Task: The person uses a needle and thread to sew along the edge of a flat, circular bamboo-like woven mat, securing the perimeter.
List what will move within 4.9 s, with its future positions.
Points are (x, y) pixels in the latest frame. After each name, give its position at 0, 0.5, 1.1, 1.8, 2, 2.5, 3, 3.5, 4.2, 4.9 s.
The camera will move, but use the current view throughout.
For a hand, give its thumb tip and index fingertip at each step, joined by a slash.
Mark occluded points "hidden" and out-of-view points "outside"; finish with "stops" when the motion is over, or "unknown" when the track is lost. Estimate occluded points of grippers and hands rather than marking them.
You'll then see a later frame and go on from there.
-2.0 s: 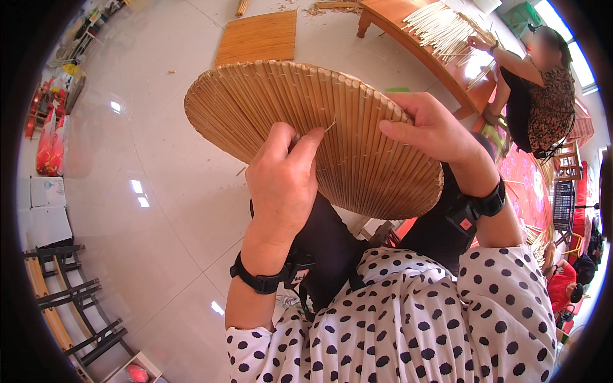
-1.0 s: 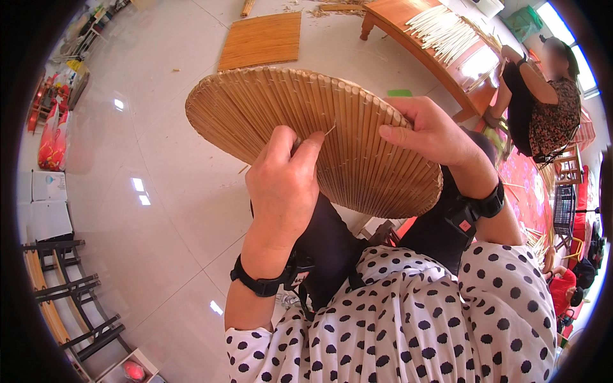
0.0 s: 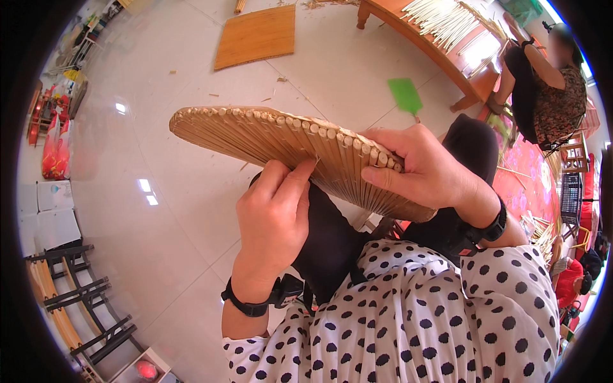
round woven stalk mat: (305, 153) (306, 149) (267, 227) (277, 248) (276, 251) (273, 253) stops
left hand: (301, 184)/(312, 161) (302, 184)/(313, 158) (273, 292)/(264, 276) unknown
right hand: (364, 173)/(352, 146) (366, 169)/(355, 140) (351, 312)/(301, 259) (383, 320)/(314, 286) (381, 318)/(313, 288) (381, 321)/(310, 289) (378, 324)/(310, 292) (377, 324)/(308, 290) (372, 322)/(309, 292) (372, 323)/(306, 289)

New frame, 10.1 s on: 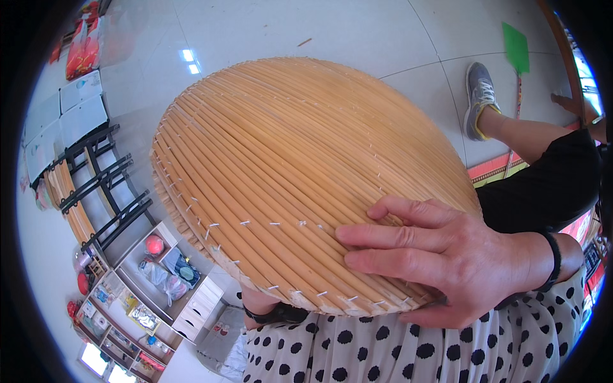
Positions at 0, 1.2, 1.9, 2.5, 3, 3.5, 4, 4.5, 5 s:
round woven stalk mat: (313, 179) (318, 179) (318, 179) (318, 182) (298, 188) (306, 168) (370, 149) (472, 51) (567, 91)
left hand: (274, 267)/(262, 221) (287, 253)/(243, 215) (296, 256)/(257, 221) (301, 248)/(284, 222) (304, 238)/(302, 214) (264, 204)/(276, 182) (238, 143)/(202, 94) (387, 77)/(391, 43) (462, 197)/(487, 188)
right hand: (404, 315)/(357, 259) (404, 317)/(354, 262) (405, 315)/(356, 261) (409, 299)/(358, 254) (425, 290)/(370, 244) (460, 254)/(411, 185) (510, 186)/(477, 136) unknown

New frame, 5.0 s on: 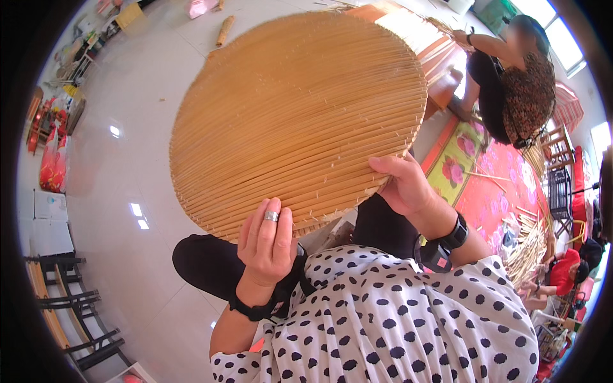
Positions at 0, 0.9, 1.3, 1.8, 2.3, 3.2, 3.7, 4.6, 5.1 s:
round woven stalk mat: (299, 123) (314, 158) (320, 164) (320, 161) (324, 161) (321, 163) (321, 164) (319, 167) (319, 169)
left hand: (282, 221)/(285, 206) (318, 277)/(316, 266) (354, 240)/(358, 230) (353, 234)/(357, 222) (353, 226)/(357, 212) (349, 231)/(355, 221) (347, 231)/(355, 221) (341, 233)/(353, 224) (346, 241)/(350, 235)
right hand: (372, 158)/(355, 139) (380, 236)/(363, 216) (381, 240)/(365, 222) (380, 232)/(365, 218) (380, 229)/(365, 214) (380, 218)/(369, 209) (381, 217)/(369, 209) (385, 215)/(372, 204) (386, 214)/(373, 205)

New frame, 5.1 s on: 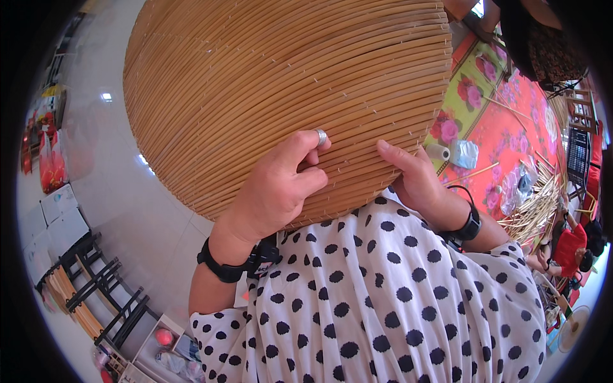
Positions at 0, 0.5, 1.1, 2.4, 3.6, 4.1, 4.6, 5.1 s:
round woven stalk mat: (285, 86) (285, 87) (285, 88) (293, 72) (290, 80) stops
sewing needle with white thread: hidden hidden (313, 187) (336, 163) (329, 156) (330, 157) (339, 162) (339, 160)
left hand: (323, 177)/(327, 170) (317, 181)/(323, 180) (306, 194)/(306, 186) (329, 163)/(335, 153) (324, 153)/(333, 146) (323, 156)/(331, 149) (333, 165)/(339, 152) (334, 163)/(338, 151)

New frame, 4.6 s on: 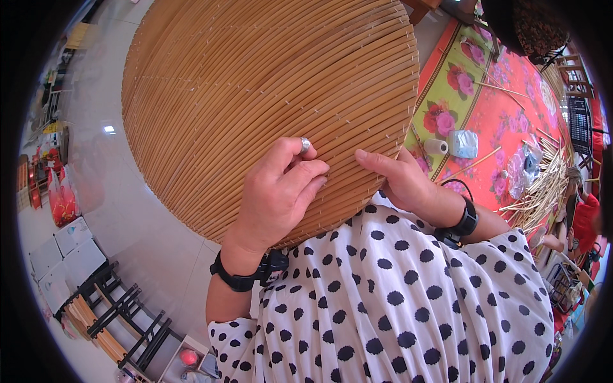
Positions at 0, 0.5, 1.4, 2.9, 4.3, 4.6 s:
round woven stalk mat: (269, 103) (270, 102) (255, 102) (90, 150) (105, 159) (112, 147)
left hand: (320, 178)/(322, 166) (320, 177)/(321, 165) (248, 266)/(236, 258) (168, 270)/(125, 248) (177, 258)/(137, 229) (182, 252)/(143, 221)
right hand: (359, 149)/(343, 138) (359, 150)/(344, 140) (350, 120)/(330, 101) (284, 145)/(281, 128) (242, 173)/(194, 163) (245, 174)/(199, 160)

